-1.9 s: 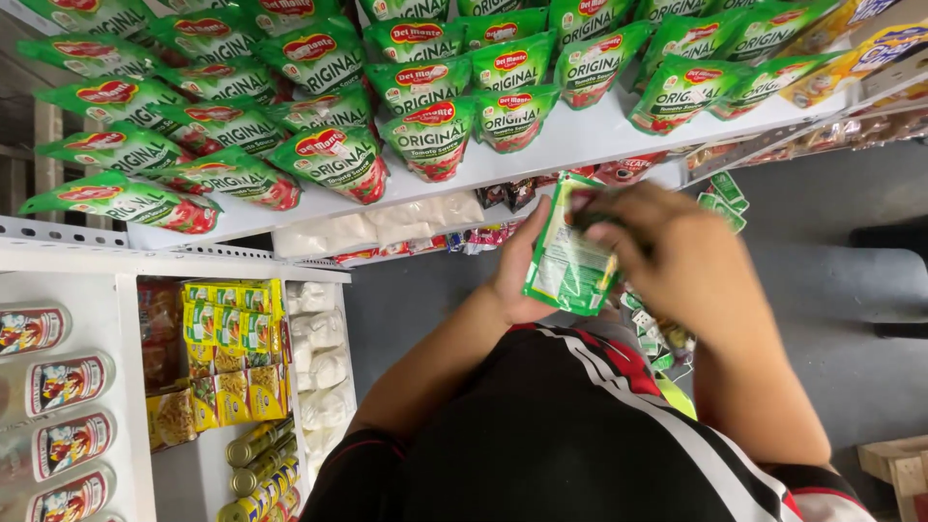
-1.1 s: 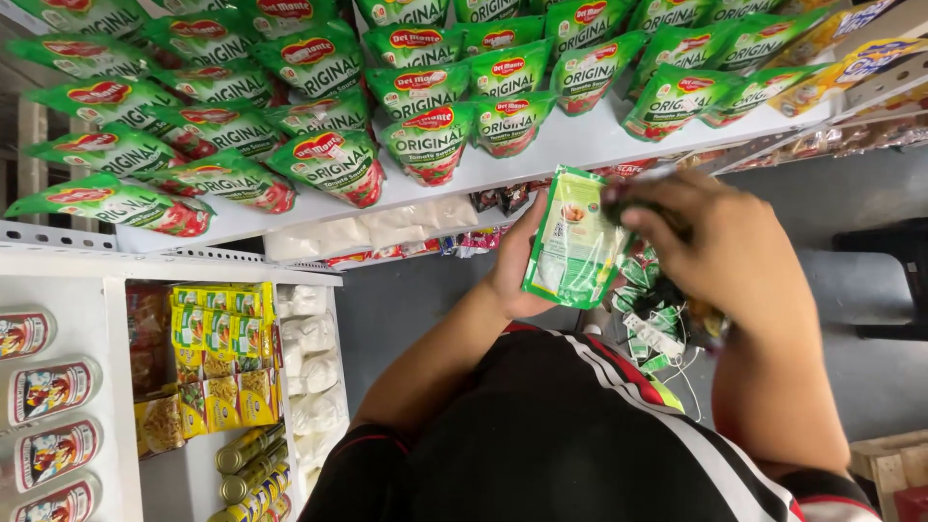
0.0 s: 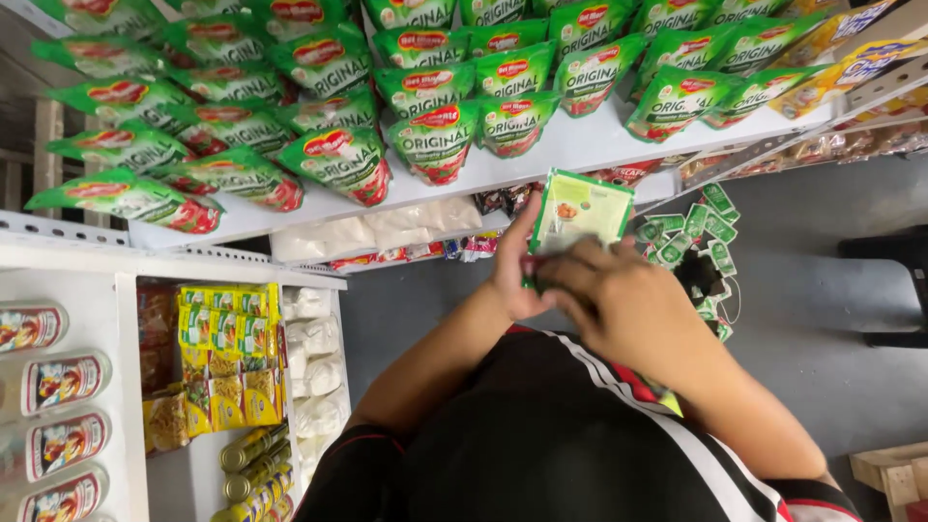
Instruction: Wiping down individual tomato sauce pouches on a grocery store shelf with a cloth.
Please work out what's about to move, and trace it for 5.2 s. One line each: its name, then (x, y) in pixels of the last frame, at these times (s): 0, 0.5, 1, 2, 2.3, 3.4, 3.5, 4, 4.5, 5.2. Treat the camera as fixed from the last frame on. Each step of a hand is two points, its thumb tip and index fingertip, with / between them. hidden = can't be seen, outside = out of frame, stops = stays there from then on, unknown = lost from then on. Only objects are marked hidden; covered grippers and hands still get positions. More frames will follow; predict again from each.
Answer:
dark patterned cloth: (568, 265) (571, 267) (611, 190) (583, 269) (616, 220) (622, 234) (582, 276) (581, 270) (611, 230) (562, 286)
left hand: (533, 187)/(590, 205) (534, 189)/(591, 212) (546, 200)/(589, 202) (530, 186)/(598, 190) (538, 198)/(585, 200) (548, 196)/(569, 226) (552, 185)/(593, 218) (539, 205)/(582, 232) (539, 206)/(596, 220) (545, 200)/(603, 212)
right hand: (548, 294)/(550, 276) (547, 297)/(553, 283) (598, 231)/(581, 204) (573, 303)/(557, 272) (591, 247)/(590, 230) (588, 268)/(592, 248) (561, 308)/(562, 291) (558, 282)/(566, 269) (583, 269)/(585, 249) (541, 315)/(544, 303)

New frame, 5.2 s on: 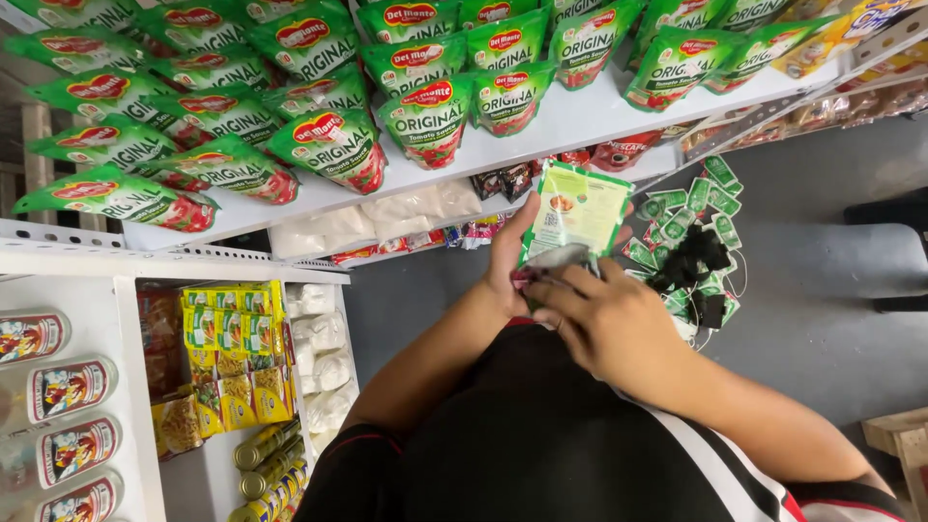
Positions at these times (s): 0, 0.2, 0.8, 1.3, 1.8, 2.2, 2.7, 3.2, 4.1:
dark patterned cloth: (560, 270) (610, 198) (565, 218) (576, 246) (624, 219) (624, 224) (617, 246) (636, 166) (602, 238)
left hand: (537, 184)/(596, 192) (529, 183)/(576, 202) (523, 162)/(593, 181) (534, 148)/(605, 160) (527, 179)/(593, 175) (532, 171)/(596, 168) (524, 172)/(588, 162) (533, 191)/(587, 195) (528, 182)/(592, 184)
right hand: (540, 301)/(542, 288) (586, 228)/(589, 208) (546, 256)/(547, 239) (561, 279)/(560, 264) (617, 254)/(599, 225) (614, 268)/(593, 235) (605, 272)/(589, 254) (610, 226)/(592, 190) (586, 280)/(582, 263)

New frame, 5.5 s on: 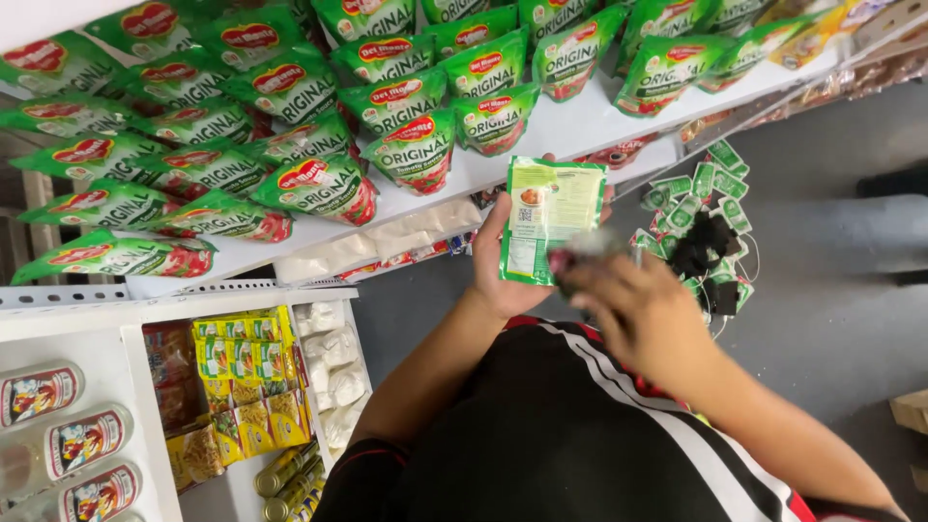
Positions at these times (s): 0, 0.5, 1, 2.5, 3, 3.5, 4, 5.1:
green tomato sauce pouch: (552, 222) (565, 245) (565, 256) (584, 256) (583, 251) (589, 245) (589, 247) (635, 241)
dark patterned cloth: (587, 258) (595, 253) (613, 188) (583, 247) (630, 198) (607, 253) (578, 275) (701, 301)
left hand: (506, 183)/(556, 162) (515, 207)/(570, 205) (510, 215)/(566, 220) (542, 211)/(592, 208) (538, 198)/(588, 215) (536, 194)/(607, 200) (536, 208)/(593, 217) (648, 227)/(597, 159)
right hand: (575, 288)/(571, 271) (574, 281)/(575, 265) (592, 251)/(578, 227) (582, 281)/(572, 255) (615, 242)/(604, 215) (598, 292)/(587, 271) (589, 308)/(567, 291) (674, 256)/(655, 217)

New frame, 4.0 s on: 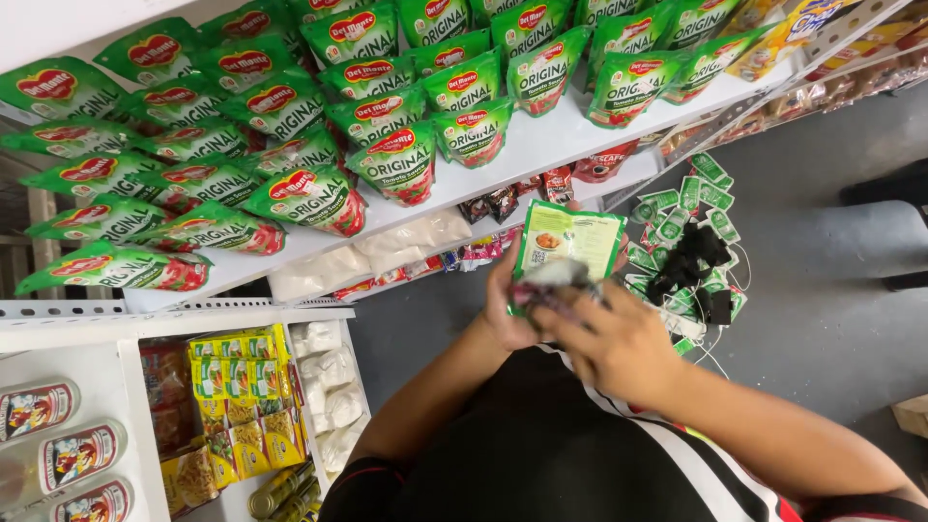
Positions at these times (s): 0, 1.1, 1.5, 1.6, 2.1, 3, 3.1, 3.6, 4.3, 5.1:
green tomato sauce pouch: (566, 262) (612, 257) (589, 247) (603, 242) (651, 236) (662, 256) (675, 240) (664, 247) (680, 227) (654, 238)
dark patterned cloth: (554, 289) (679, 311) (701, 233) (731, 184) (729, 192) (741, 202) (724, 236) (731, 258) (715, 263) (712, 275)
left hand: (513, 228)/(567, 235) (612, 239)/(563, 179) (551, 253)/(565, 230) (569, 238)/(591, 211) (608, 226)/(641, 210) (602, 245)/(649, 219) (607, 246)/(653, 228) (607, 252)/(650, 239) (602, 232)/(669, 220) (582, 248)/(646, 228)
right hand: (566, 319)/(544, 305) (650, 269)/(630, 233) (668, 219)/(663, 187) (716, 172)/(709, 148) (707, 222)/(702, 198) (725, 255)/(725, 233) (725, 288)/(724, 270) (739, 295)/(729, 278) (717, 307)/(714, 295) (722, 312)/(716, 302)

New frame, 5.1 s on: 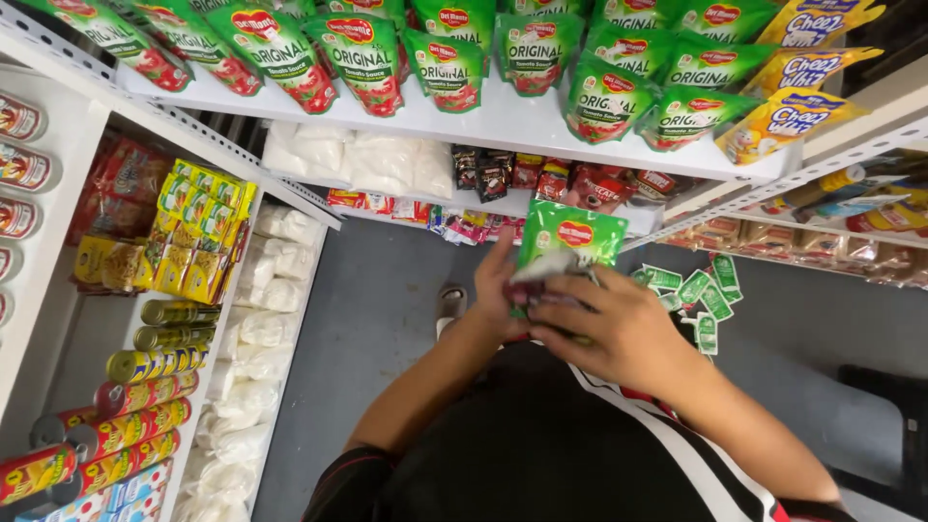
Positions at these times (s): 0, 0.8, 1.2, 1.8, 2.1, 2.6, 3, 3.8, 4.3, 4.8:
green tomato sauce pouch: (568, 255) (571, 253) (561, 250) (567, 275) (564, 275) (577, 275) (578, 277) (571, 266) (541, 258) (511, 222)
dark patterned cloth: (551, 281) (558, 268) (569, 287) (601, 224) (605, 227) (618, 224) (607, 233) (626, 213) (571, 198) (480, 172)
left hand: (502, 229)/(566, 242) (502, 225)/(562, 229) (499, 220)/(560, 225) (524, 235)/(577, 238) (516, 229)/(580, 246) (532, 234)/(586, 242) (538, 232)/(587, 245) (520, 224)/(583, 235) (499, 207)/(557, 227) (468, 172)/(516, 189)
right hand: (541, 318)/(540, 306) (542, 315)/(544, 299) (560, 322)/(559, 307) (567, 271)/(572, 248) (578, 267)/(582, 249) (585, 263)/(590, 246) (583, 264)/(584, 251) (584, 247)/(588, 233) (539, 239)/(543, 223) (456, 207)/(460, 196)

